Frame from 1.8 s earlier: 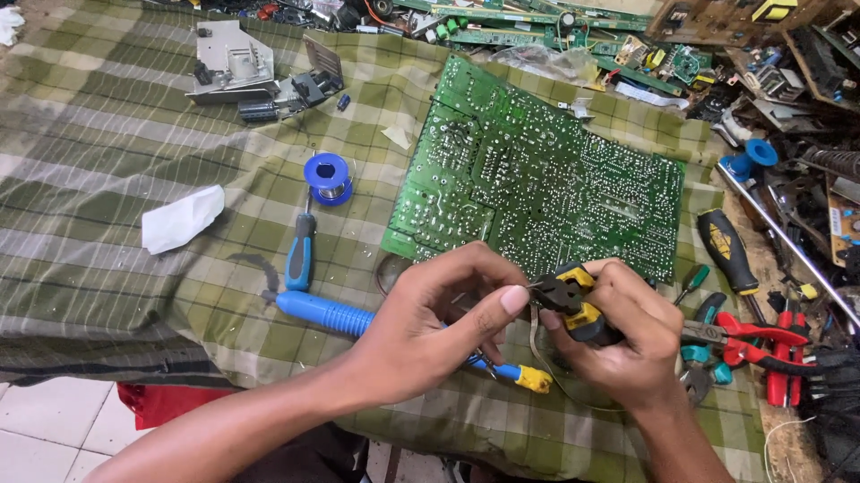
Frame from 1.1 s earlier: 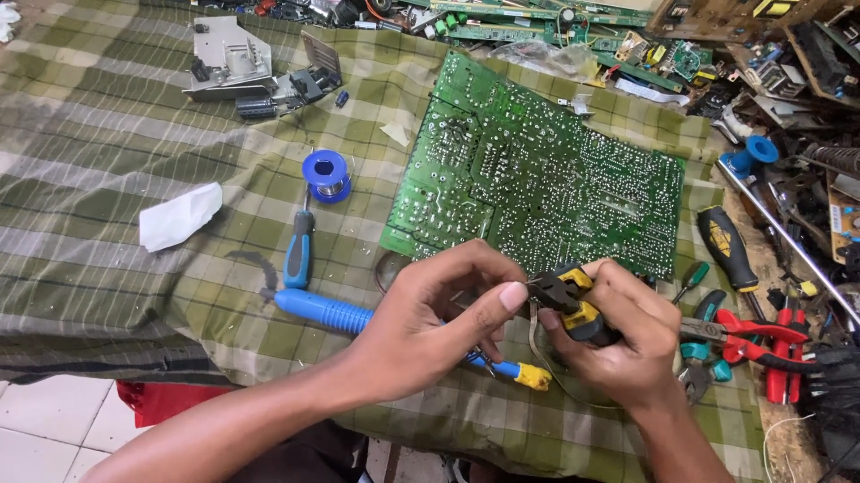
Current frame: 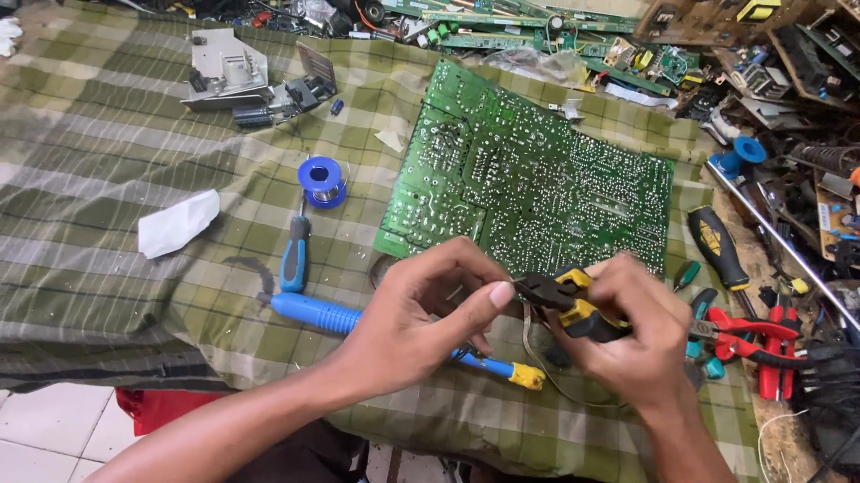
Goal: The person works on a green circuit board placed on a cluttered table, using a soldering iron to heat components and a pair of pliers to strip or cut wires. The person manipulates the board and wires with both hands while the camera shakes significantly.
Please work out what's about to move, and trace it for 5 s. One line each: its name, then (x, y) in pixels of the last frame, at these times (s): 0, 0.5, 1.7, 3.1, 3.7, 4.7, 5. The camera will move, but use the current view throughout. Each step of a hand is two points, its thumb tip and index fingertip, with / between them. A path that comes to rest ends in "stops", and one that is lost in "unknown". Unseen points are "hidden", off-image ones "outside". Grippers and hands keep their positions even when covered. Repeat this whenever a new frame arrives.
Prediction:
yellow and black cutting pliers: (570, 302) (558, 298) (554, 305) (553, 308) (554, 306) (540, 334) (539, 335)
left hand: (509, 295)/(507, 296) (496, 293)/(493, 295) (497, 291)/(490, 295) (498, 295)/(492, 300) (491, 289)/(483, 302) (483, 304)/(457, 326) (499, 312)/(460, 326)
right hand: (549, 302)/(582, 298) (529, 312)/(559, 313) (525, 317)/(566, 333) (524, 320)/(570, 339) (533, 310)/(572, 332) (520, 359)/(560, 380) (530, 364)/(539, 383)

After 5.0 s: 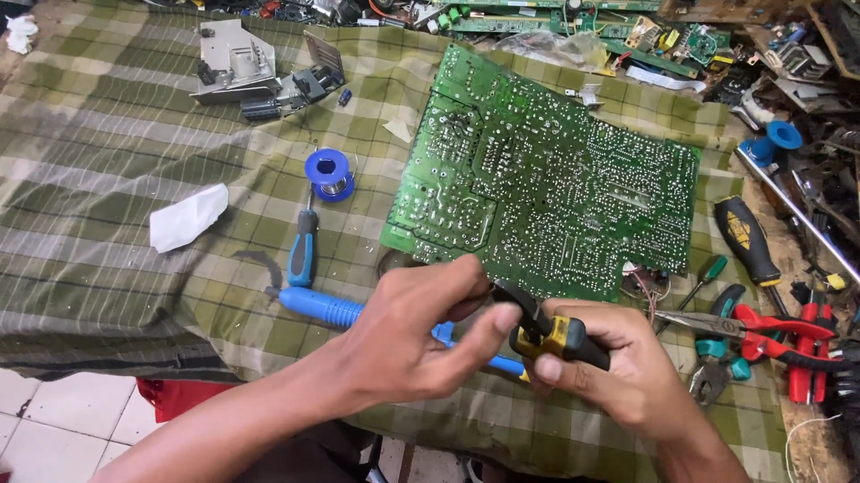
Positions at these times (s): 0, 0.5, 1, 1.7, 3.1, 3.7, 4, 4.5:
yellow and black cutting pliers: (547, 334) (532, 335) (532, 339) (572, 322) (562, 328) (565, 323) (575, 320) (542, 327)
short thin wire: hidden (480, 284) (489, 280) (499, 282) (506, 286) hidden hidden hidden
left hand: (502, 310)/(463, 325) (460, 294)/(461, 321) (497, 297)/(461, 321) (489, 292)/(485, 301) (501, 300)/(493, 311) (504, 300)/(479, 324) (505, 301)/(477, 331) (500, 286)/(476, 312)
right hand: (537, 364)/(546, 384) (514, 361)/(545, 386) (537, 364)/(497, 339) (543, 347)/(531, 328) (530, 343)/(561, 339) (539, 336)/(575, 345) (563, 325)/(597, 340) (540, 353)/(533, 369)

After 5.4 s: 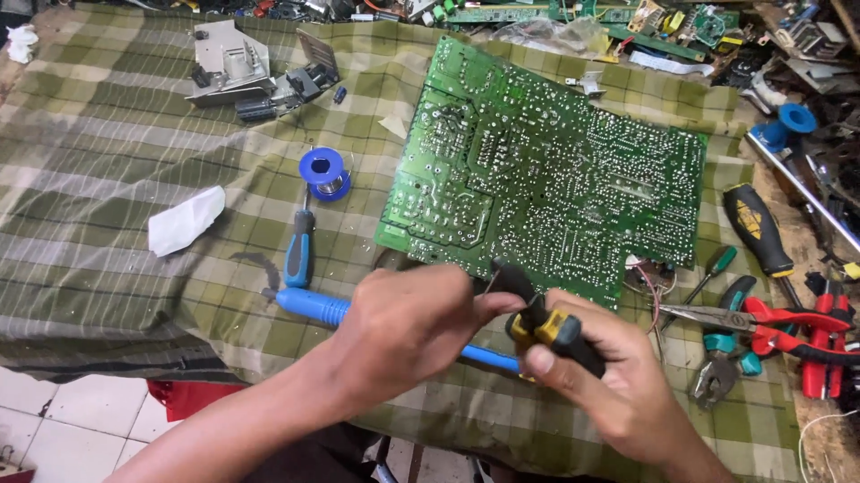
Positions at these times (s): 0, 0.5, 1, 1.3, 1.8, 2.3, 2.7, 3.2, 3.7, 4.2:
yellow and black cutting pliers: (540, 325) (635, 267) (570, 294) (617, 272) (572, 291) (581, 301) (597, 315) (628, 286) (595, 285) (669, 253)
short thin wire: (490, 282) (605, 207) (511, 261) (514, 265) (514, 267) (515, 276) (525, 301) hidden hidden hidden
left hand: (501, 306)/(460, 317) (511, 281)/(507, 263) (496, 273)/(499, 266) (493, 271)/(504, 267) (501, 280)/(507, 271) (506, 287)/(512, 280) (516, 312)/(512, 312) (515, 304)/(528, 299) (486, 273)/(500, 260) (498, 276)/(510, 235)
right hand: (534, 351)/(528, 367) (616, 296)/(597, 295) (550, 318)/(593, 341) (588, 303)/(576, 286) (545, 319)/(574, 317) (553, 313)/(607, 267) (564, 319)/(609, 270) (613, 282)/(678, 243) (608, 291)/(617, 285) (661, 274)/(621, 245)

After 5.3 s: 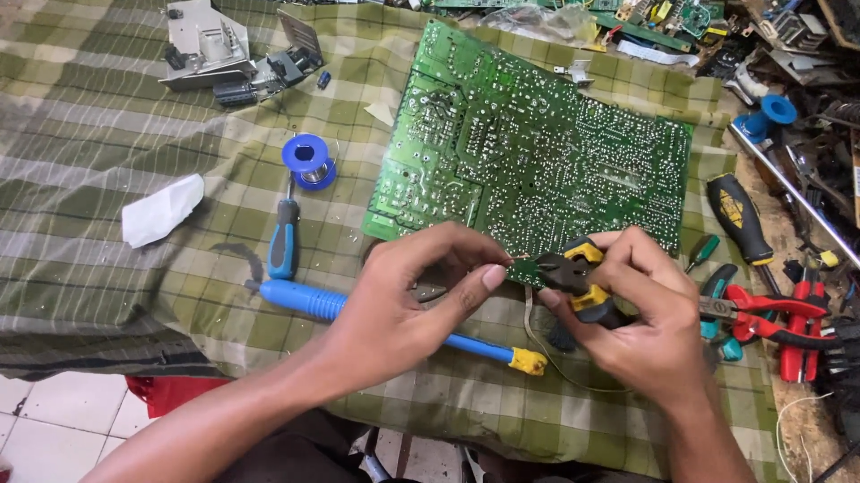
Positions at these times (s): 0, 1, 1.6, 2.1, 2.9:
yellow and black cutting pliers: (585, 279) (586, 285) (573, 289) (572, 289) (578, 300)
short thin wire: (519, 260) (515, 273) (510, 277) (513, 280) (521, 289)
left hand: (500, 275)/(506, 265) (498, 291)/(501, 290) (498, 285)/(495, 293) (504, 291)/(505, 297) (507, 310)/(513, 302)
right hand: (547, 297)/(570, 282) (547, 294)/(581, 294) (535, 300)/(571, 302) (536, 302)/(566, 299) (541, 303)/(572, 257)

